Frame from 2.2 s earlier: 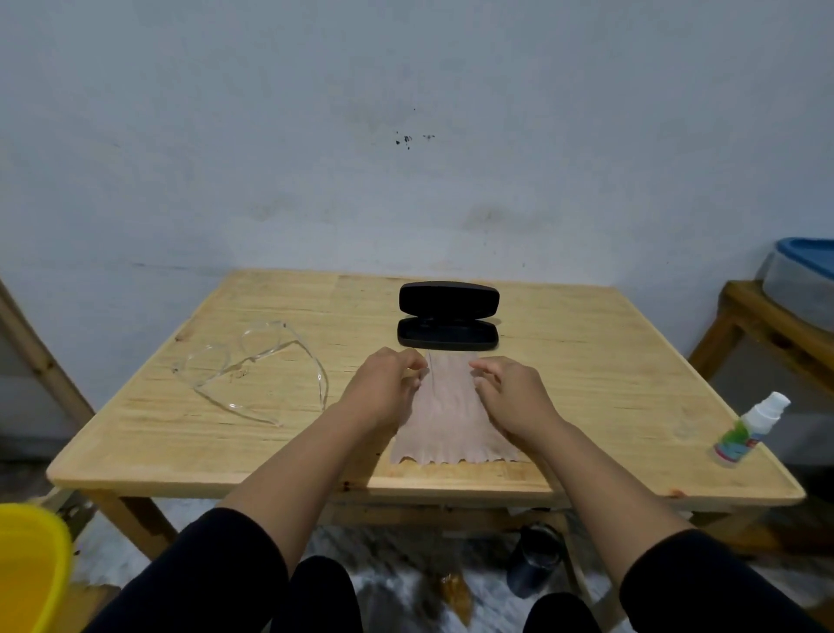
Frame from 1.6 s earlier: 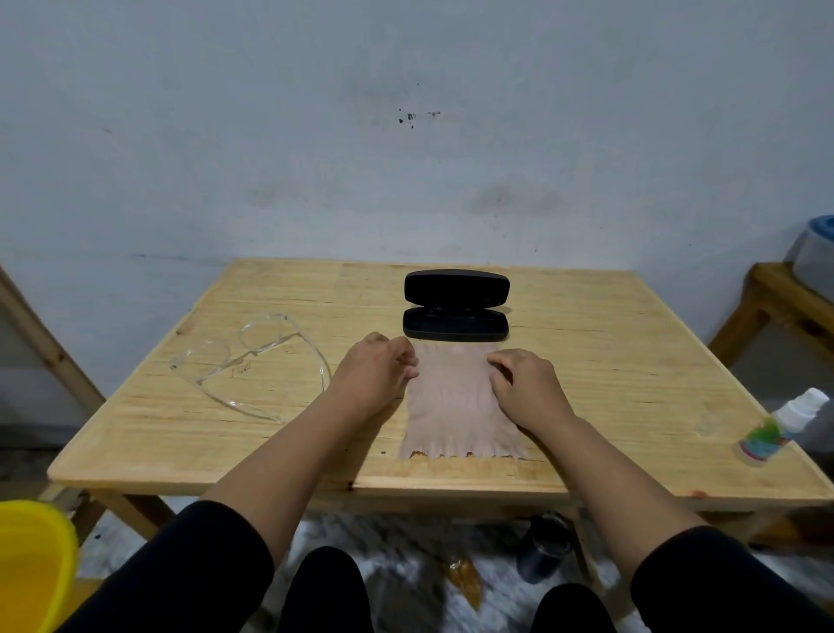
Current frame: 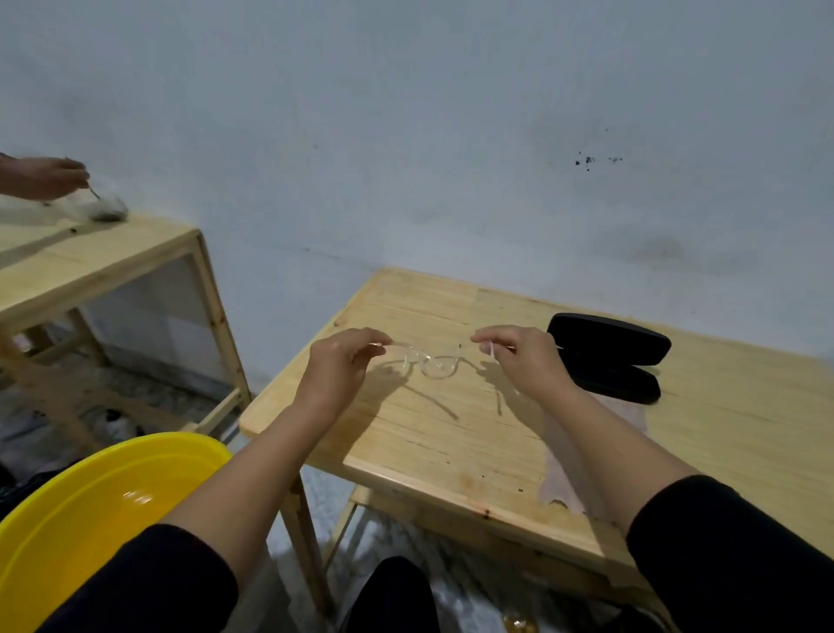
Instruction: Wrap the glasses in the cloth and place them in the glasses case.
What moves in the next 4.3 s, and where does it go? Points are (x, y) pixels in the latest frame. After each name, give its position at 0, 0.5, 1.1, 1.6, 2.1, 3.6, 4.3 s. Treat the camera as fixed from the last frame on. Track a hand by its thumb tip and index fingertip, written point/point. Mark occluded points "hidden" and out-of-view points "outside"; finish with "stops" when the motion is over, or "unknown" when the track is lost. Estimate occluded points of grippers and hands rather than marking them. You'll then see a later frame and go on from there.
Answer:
clear-framed glasses: (427, 359) (573, 404) (593, 428) (590, 422) stops
pinkish-beige cloth: (593, 450) (593, 450) (593, 450) (593, 450) (602, 460) (600, 426) (598, 423)
left hand: (371, 352)/(385, 342) (530, 364)/(539, 358) (560, 393)/(573, 387) (550, 398)/(549, 372) (561, 506)/(559, 484) (541, 369)/(540, 376) (553, 377)/(558, 380)
right hand: (488, 344)/(473, 339) (669, 375)/(649, 370) (704, 423)/(687, 416) (704, 451)/(697, 433) (667, 529)/(658, 509) (686, 423)/(678, 421) (645, 413)/(645, 408)

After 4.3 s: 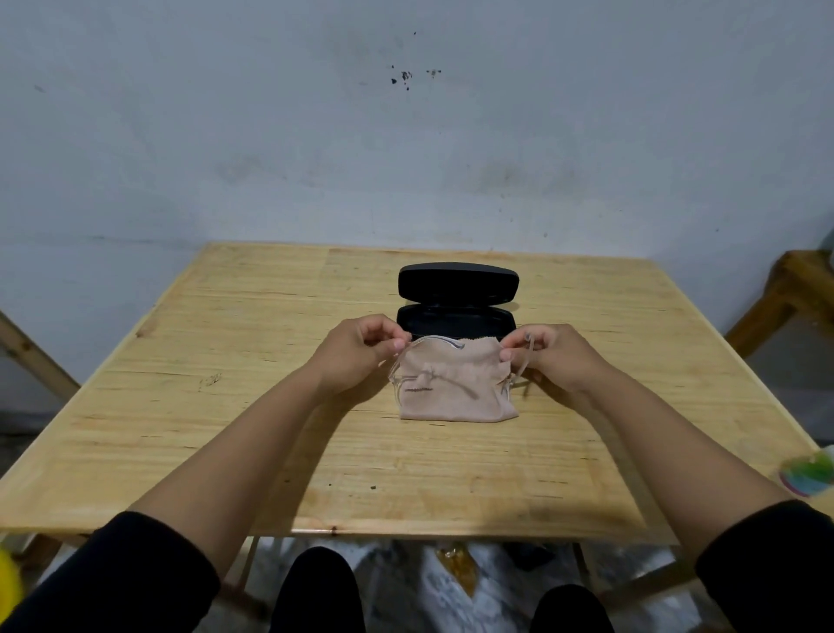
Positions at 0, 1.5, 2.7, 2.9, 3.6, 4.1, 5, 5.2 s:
clear-framed glasses: (456, 373) (444, 387) (466, 320) (465, 299) (457, 310) stops
pinkish-beige cloth: (455, 381) (446, 407) (466, 337) (465, 314) (457, 321) stops
left hand: (402, 342)/(408, 345) (393, 373)/(410, 369) (427, 317)/(427, 308) (429, 292)/(429, 284) (418, 303)/(424, 295) (423, 311)/(421, 298) (426, 338)/(391, 291) (423, 338)/(391, 292)
right hand: (499, 358)/(498, 353) (489, 393)/(484, 387) (511, 322)/(507, 315) (508, 297)/(504, 290) (494, 307)/(492, 300) (490, 315)/(491, 300) (509, 285)/(504, 277) (511, 294)/(507, 284)

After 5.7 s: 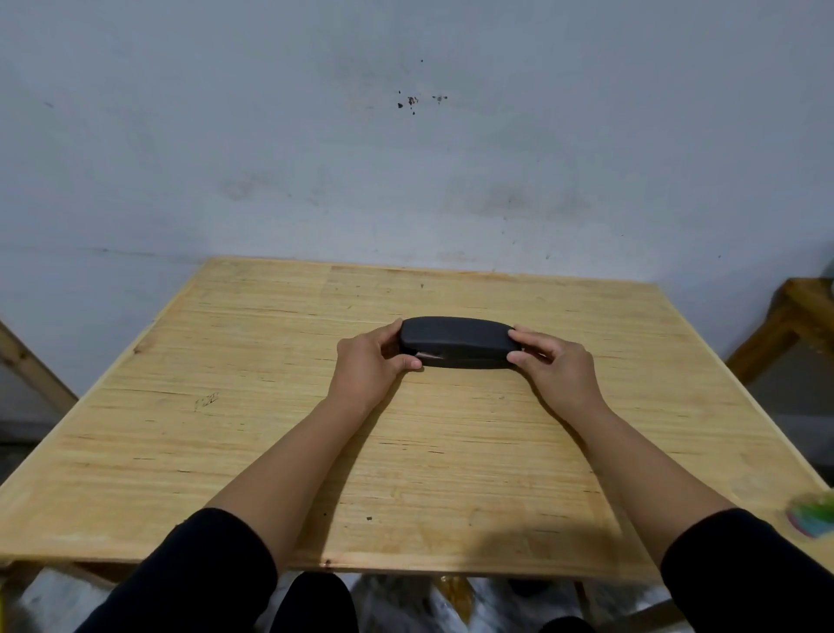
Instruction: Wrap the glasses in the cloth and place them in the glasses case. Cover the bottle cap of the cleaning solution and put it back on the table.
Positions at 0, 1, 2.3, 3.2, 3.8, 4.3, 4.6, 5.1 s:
black glasses case: (457, 342) (455, 274) (445, 270) stops
small spray bottle: (816, 516) (816, 516) (816, 516) (816, 516) (816, 516) outside outside outside
clear bottle cap: hidden hidden hidden hidden (767, 503) (767, 503) (771, 488) outside
left hand: (421, 362)/(398, 317) (416, 281)/(402, 256) (425, 264)/(408, 252) (679, 363)/(643, 320) (720, 519)/(688, 460) (773, 503)/(762, 454) (768, 476)/(781, 457) outside
right hand: (511, 354)/(510, 330) (497, 281)/(502, 260) (498, 294)/(512, 267) (833, 366)/outside outside (833, 527)/outside (831, 529)/outside (830, 525)/outside

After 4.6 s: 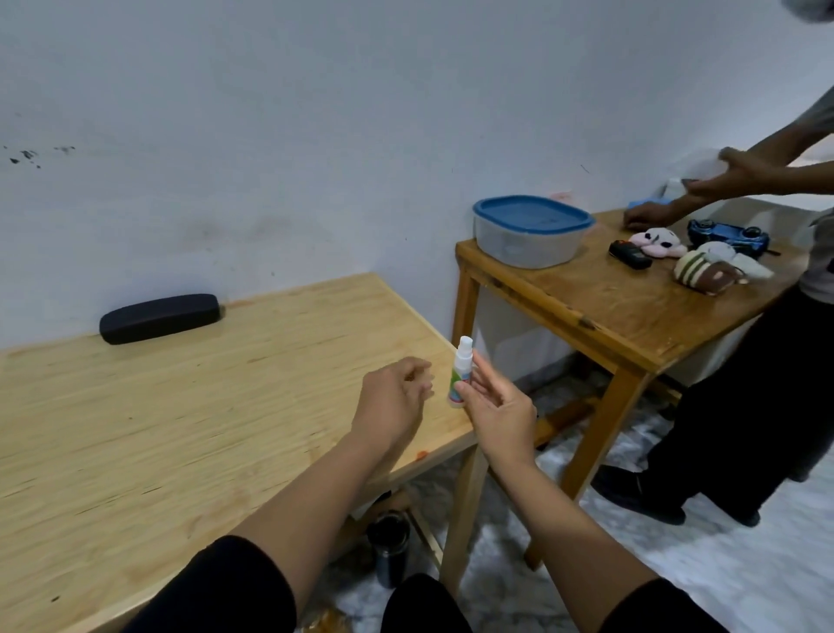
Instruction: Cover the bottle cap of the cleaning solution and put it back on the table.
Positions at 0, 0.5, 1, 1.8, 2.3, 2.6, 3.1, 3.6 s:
small spray bottle: (461, 372) (459, 374) (459, 370) (453, 369) (366, 315) (295, 296) (236, 288) (225, 282)
clear bottle cap: (424, 381) (461, 347) (465, 342) (456, 343) (364, 287) (288, 266) (225, 260) (214, 258)
left hand: (424, 375)/(430, 359) (461, 340)/(467, 331) (449, 374)/(459, 342) (439, 370)/(451, 343) (281, 339)/(270, 325) (206, 361)/(183, 348) (192, 362)/(170, 349) (189, 363)/(166, 348)
right hand: (457, 390)/(474, 352) (455, 388)/(469, 352) (465, 384)/(472, 328) (453, 384)/(455, 333) (360, 325)/(368, 270) (293, 306)/(292, 256) (235, 291)/(230, 251) (226, 288)/(215, 251)

